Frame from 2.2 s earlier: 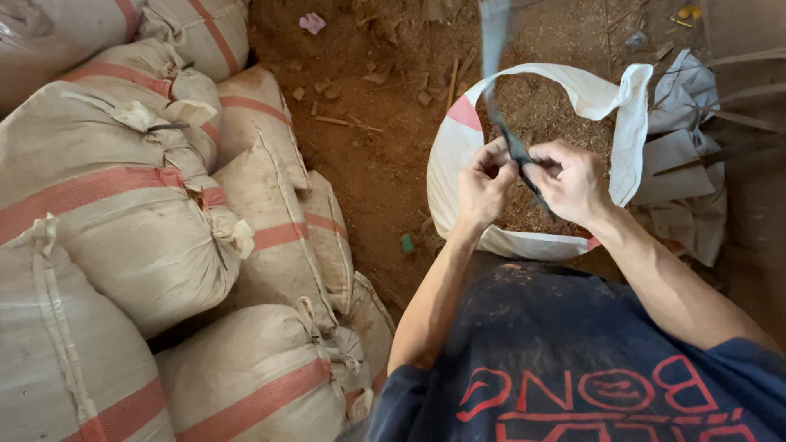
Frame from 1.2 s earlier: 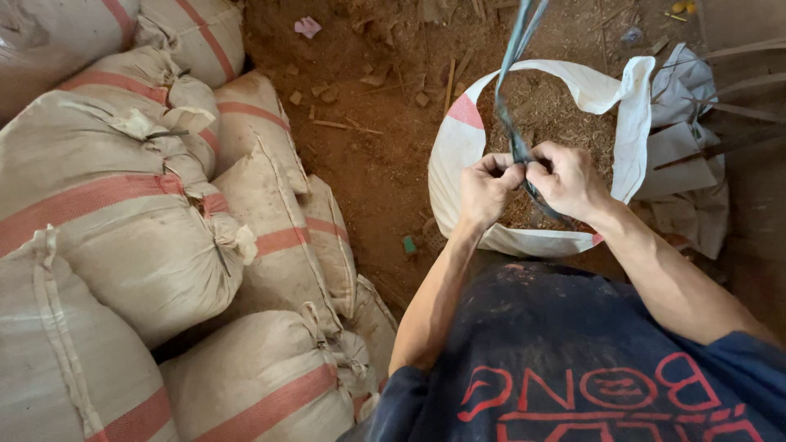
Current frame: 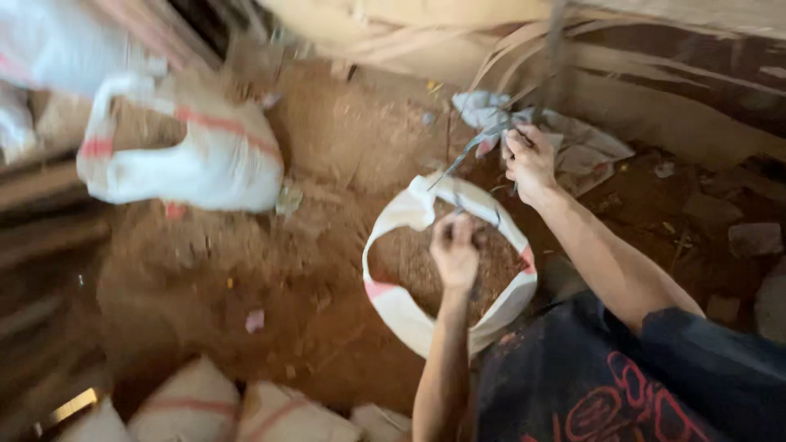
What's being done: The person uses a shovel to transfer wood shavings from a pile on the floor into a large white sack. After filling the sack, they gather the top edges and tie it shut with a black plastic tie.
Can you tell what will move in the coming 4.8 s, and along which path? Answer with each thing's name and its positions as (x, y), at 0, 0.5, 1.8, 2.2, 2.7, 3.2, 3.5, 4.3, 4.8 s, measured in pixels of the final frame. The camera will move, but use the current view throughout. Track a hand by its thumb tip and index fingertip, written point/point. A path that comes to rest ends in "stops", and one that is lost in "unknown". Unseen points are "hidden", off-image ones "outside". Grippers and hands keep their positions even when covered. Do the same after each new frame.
open white sack with red stripe, full of wood shavings: (448, 268) (448, 268) (448, 268) (448, 268) (463, 232) (458, 217) (438, 212) (445, 175) (456, 184)
long black plastic tie: (464, 211) (581, 153) (580, 130) (497, 253) (457, 231) (490, 250) (483, 243) (492, 213) (464, 232)
spare black plastic tie: (491, 135) outside outside hidden hidden hidden hidden hidden hidden
left hand: (465, 218)/(462, 218) (568, 167)/(565, 170) (577, 145)/(573, 145) (465, 306)/(470, 304) (446, 341)/(412, 340) (443, 336)/(432, 330) (434, 340)/(448, 321) (470, 288)/(466, 289) (460, 293)/(453, 288)
right hand: (511, 129)/(510, 130) outside/(683, 2) (578, 127)/(565, 137) (543, 124)/(534, 147) (422, 240)/(424, 221) (462, 358)/(422, 347) (448, 328)/(439, 329) (440, 268)/(434, 267) (454, 286)/(445, 291)

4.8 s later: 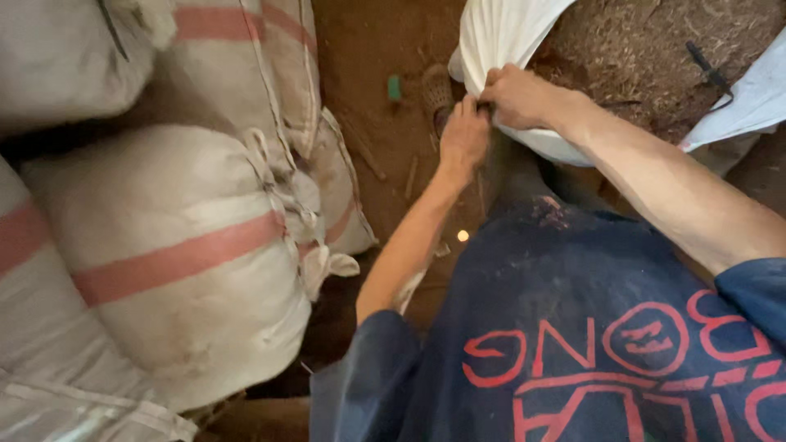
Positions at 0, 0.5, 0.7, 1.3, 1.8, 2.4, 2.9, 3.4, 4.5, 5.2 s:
open white sack with red stripe, full of wood shavings: (626, 68) (602, 48) (608, 43) (617, 44) (623, 39) (633, 45) (636, 44) (636, 45) (610, 21) outside
long black plastic tie: (602, 104) (505, 123) (510, 120) (514, 121) (521, 89) (521, 80) (524, 94) (529, 97) (495, 107) (506, 90)
left hand: (484, 120)/(484, 108) (498, 116)/(500, 125) (497, 110)/(502, 118) (494, 102)/(493, 120) (510, 97)/(493, 89) (517, 90)/(508, 85) (514, 94)/(509, 86) (511, 95)/(507, 88) (458, 81)/(458, 83) (499, 71)/(513, 79)
right hand: (498, 110)/(487, 100) (506, 129)/(496, 118) (511, 130)/(498, 110) (506, 136)/(500, 117) (540, 76)/(544, 74) (556, 48)/(548, 57) (523, 73)/(525, 73) (534, 92)/(532, 90) (514, 113)/(521, 113) (514, 38)/(516, 71)

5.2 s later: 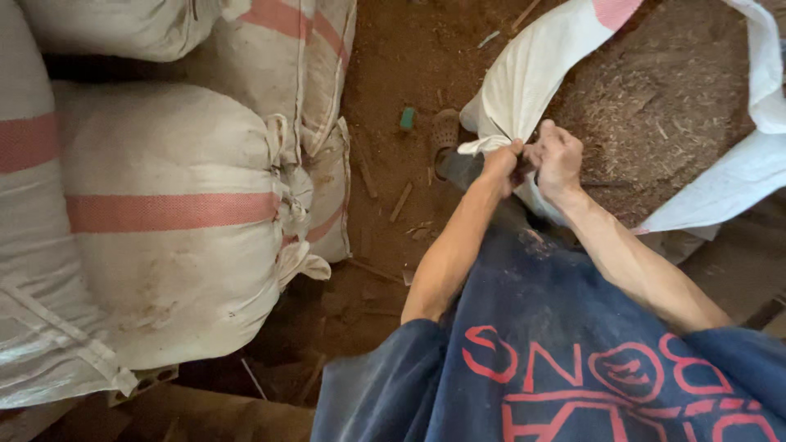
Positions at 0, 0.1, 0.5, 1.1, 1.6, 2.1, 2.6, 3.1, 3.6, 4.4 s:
open white sack with red stripe, full of wood shavings: (632, 110) (631, 104) (637, 115) (640, 120) (642, 137) (596, 160) (610, 218) (619, 218) (574, 216) (563, 206)
long black plastic tie: (526, 153) (520, 143) (529, 147) (521, 150) (524, 159) (527, 150) (551, 221) (607, 324) (558, 334) (520, 297)
left hand: (519, 137)/(529, 149) (519, 135)/(528, 143) (525, 132)/(530, 139) (515, 135)/(512, 140) (511, 139)/(510, 143) (530, 134)/(537, 142) (612, 226)/(588, 237) (666, 350)/(625, 350) (498, 269)/(502, 254) (506, 272)/(486, 264)
right hand: (548, 115)/(540, 141) (540, 122)/(531, 146) (550, 129)/(540, 158) (544, 129)/(532, 156) (559, 131)/(552, 157) (672, 173)/(671, 188) (536, 231)/(545, 228) (570, 244)/(578, 248) (555, 330)/(546, 313) (508, 294)/(503, 290)

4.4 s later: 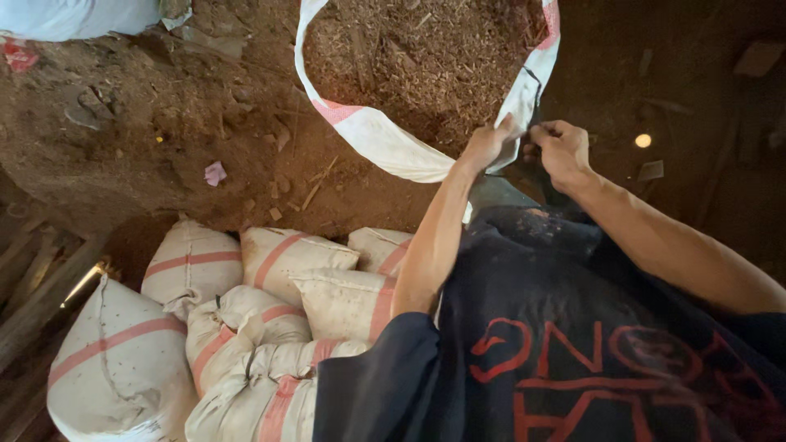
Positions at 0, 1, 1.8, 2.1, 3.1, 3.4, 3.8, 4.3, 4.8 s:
open white sack with red stripe, full of wood shavings: (427, 68) (428, 64) (433, 73) (418, 65) (441, 72) (450, 79) (435, 96) (444, 60) (438, 1)
long black plastic tie: (536, 108) (523, 121) (533, 106) (547, 104) (525, 125) (507, 126) (401, 136) (449, 101) (463, 32)
left hand: (513, 114)/(512, 124) (513, 132)/(506, 138) (519, 132)/(503, 133) (511, 109)/(511, 131) (510, 113)/(508, 115) (471, 113)/(473, 118) (401, 141)/(402, 136) (444, 128)/(426, 135) (427, 89)/(423, 87)
right hand: (532, 127)/(529, 130) (522, 129)/(512, 126) (532, 123)/(528, 123) (560, 114)/(556, 116) (532, 124)/(516, 114) (510, 132)/(507, 130) (442, 152)/(448, 149) (439, 98)/(444, 106) outside

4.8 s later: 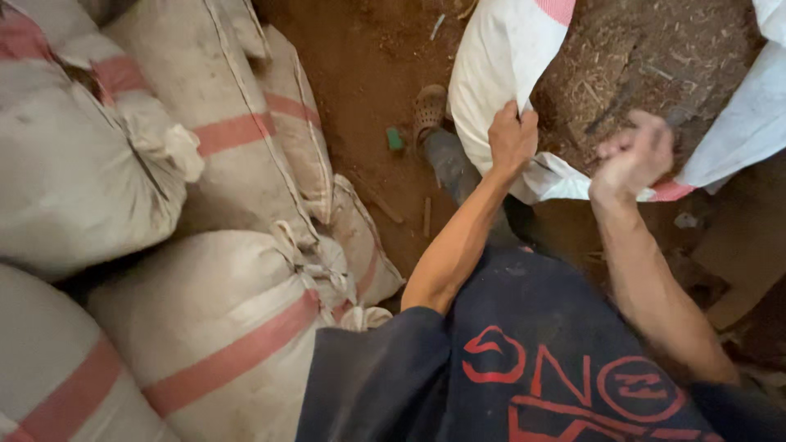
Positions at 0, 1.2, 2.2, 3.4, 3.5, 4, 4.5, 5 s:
open white sack with red stripe, full of wood shavings: (620, 86) (626, 100) (613, 69) (613, 77) (608, 81) (596, 63) (553, 68) (539, 93)
long black plastic tie: (602, 123) (539, 128) (549, 106) (528, 121) (513, 110) (519, 23) (481, 41) (488, 44)
left hand: (528, 108)/(523, 103) (495, 132)/(504, 121) (513, 128)/(510, 114) (507, 96)/(504, 99) (499, 98)/(490, 94) (516, 35)/(524, 25) (497, 154)/(481, 84) (495, 166)/(486, 151)
right hand: (655, 120)/(635, 115) (525, 124)/(523, 125) (527, 112)/(523, 110) (523, 99)/(524, 112) (526, 101)/(525, 115) (515, 86)/(522, 68) (487, 46)/(482, 62) outside

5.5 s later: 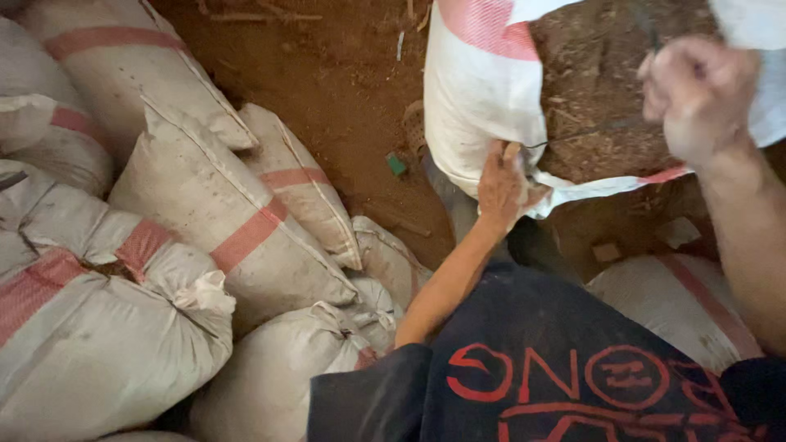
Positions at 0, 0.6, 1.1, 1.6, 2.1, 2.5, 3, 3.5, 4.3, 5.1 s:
open white sack with red stripe, full of wood shavings: (589, 98) (601, 101) (571, 47) (564, 41) (563, 43) (551, 46) (587, 49) (596, 70) (586, 47) (574, 47)
long black plastic tie: (602, 126) (643, 188) (643, 192) (613, 196) (609, 200) (604, 192) (618, 183) (621, 172) (630, 162) (636, 173)
left hand: (545, 187)/(517, 143) (539, 171)/(535, 143) (603, 143)/(589, 134) (611, 138)/(588, 140) (606, 144)/(575, 157) (607, 150)/(584, 165) (628, 161)/(608, 170) (634, 166)/(625, 158) (652, 161)/(631, 138) (617, 136)/(605, 152)
right hand: (665, 49)/(654, 101) (701, 159)/(681, 175) (699, 165)/(686, 166) (666, 164)/(653, 169) (653, 173)/(639, 176) (639, 172)/(629, 171) (633, 174)/(623, 176) (635, 166)/(631, 154) (663, 170)/(659, 166) (658, 160)/(648, 160)

